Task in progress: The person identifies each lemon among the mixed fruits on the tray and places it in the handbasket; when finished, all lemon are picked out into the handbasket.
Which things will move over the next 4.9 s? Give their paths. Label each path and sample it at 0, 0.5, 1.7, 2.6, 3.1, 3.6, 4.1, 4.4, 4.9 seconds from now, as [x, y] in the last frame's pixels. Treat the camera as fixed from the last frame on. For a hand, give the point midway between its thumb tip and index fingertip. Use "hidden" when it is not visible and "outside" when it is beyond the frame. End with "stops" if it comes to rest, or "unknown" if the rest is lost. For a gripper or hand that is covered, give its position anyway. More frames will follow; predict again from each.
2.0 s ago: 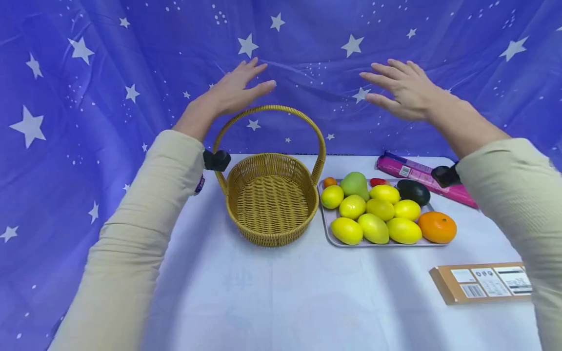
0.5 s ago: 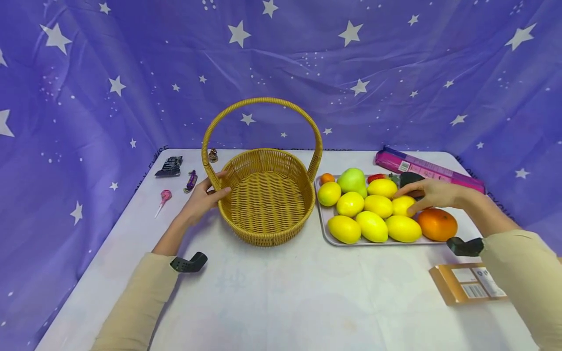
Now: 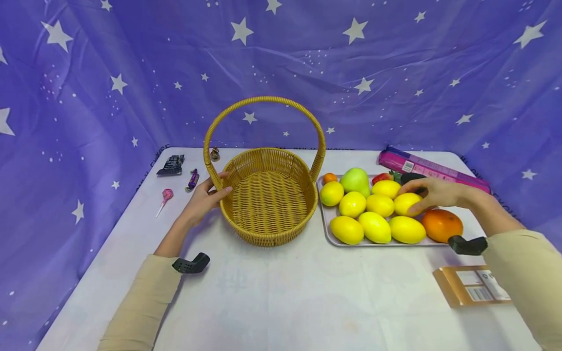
yellow lemon: [407, 205] [375, 173] [243, 201] [236, 209] stops
yellow lemon: [407, 230] [407, 230] [407, 230] [407, 230] [407, 230] [407, 230] [406, 230] [406, 229] [394, 197]
right hand: [408, 203] [380, 169] [244, 198] [250, 198] [319, 174] [398, 199] [406, 225] [403, 228] [395, 193]

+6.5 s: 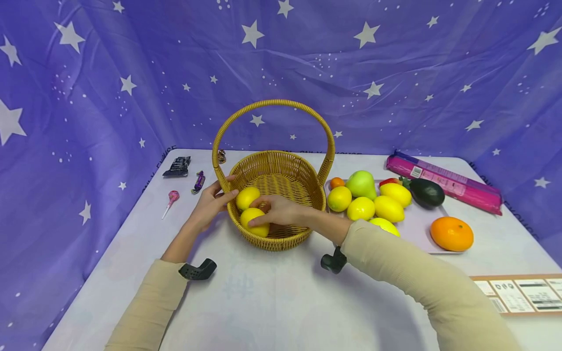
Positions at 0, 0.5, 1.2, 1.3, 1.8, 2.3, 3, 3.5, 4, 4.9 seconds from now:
yellow lemon: [396, 196] [396, 196] [396, 196] [396, 196] [396, 196] [397, 194] [383, 171] [318, 195] [275, 219] [256, 219]
right hand: [250, 218] [262, 208] [356, 176] [368, 175] [394, 183] [395, 192] [388, 168] [319, 193] [272, 221] [267, 210]

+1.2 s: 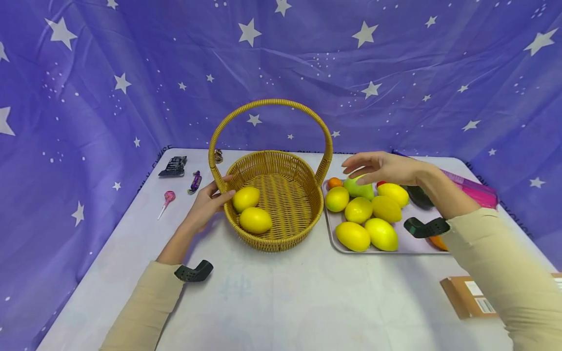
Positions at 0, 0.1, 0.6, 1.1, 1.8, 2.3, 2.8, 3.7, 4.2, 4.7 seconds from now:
yellow lemon: [393, 195] [393, 195] [393, 195] [395, 195] [382, 172] [318, 197] [273, 221] [252, 219] stops
right hand: [354, 176] [366, 175] [392, 183] [392, 192] [386, 168] [317, 194] [270, 222] [265, 211] [344, 187] [388, 194]

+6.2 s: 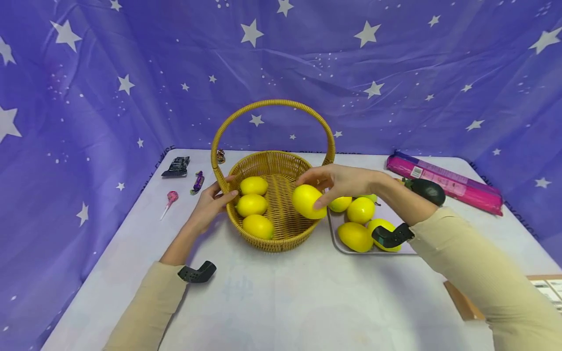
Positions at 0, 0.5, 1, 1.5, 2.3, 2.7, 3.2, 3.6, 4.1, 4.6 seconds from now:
yellow lemon: [309, 202] [282, 226] [276, 230] stops
yellow lemon: [361, 210] [361, 210] [361, 210] [361, 210] [364, 210] [365, 213] [367, 195] [331, 189] [288, 201] [275, 209]
right hand: [307, 198] [277, 225] [272, 228] [312, 193] [362, 206] [364, 212] [367, 190] [331, 183] [283, 196] [273, 205]

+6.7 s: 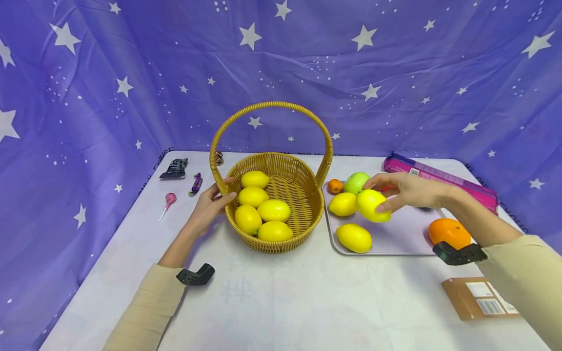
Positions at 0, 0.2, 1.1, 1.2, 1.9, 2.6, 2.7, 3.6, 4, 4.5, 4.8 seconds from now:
yellow lemon: [373, 206] [349, 195] [279, 187] stops
yellow lemon: [343, 205] [343, 205] [343, 205] [343, 205] [343, 205] [343, 206] [345, 206] [345, 211] [343, 198] [300, 207] [300, 212]
right hand: [374, 201] [351, 190] [276, 184] [275, 186] [287, 180] [339, 200] [341, 201] [341, 206] [342, 194] [295, 203] [292, 213]

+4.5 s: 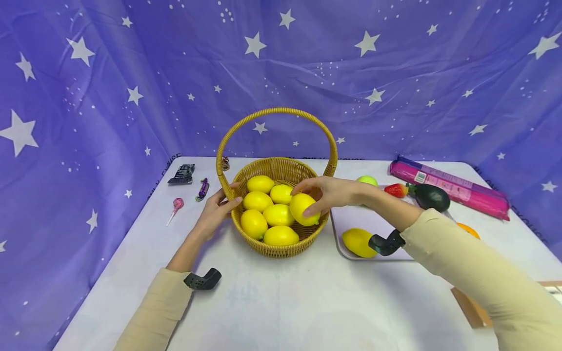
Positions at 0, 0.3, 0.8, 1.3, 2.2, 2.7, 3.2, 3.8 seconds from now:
yellow lemon: [305, 210] [305, 215] [303, 223] stops
yellow lemon: [360, 243] [360, 243] [360, 243] [360, 243] [360, 241] [344, 199] [298, 197] [300, 200]
right hand: [300, 206] [297, 216] [296, 219] [324, 201] [362, 237] [347, 196] [296, 195] [297, 198]

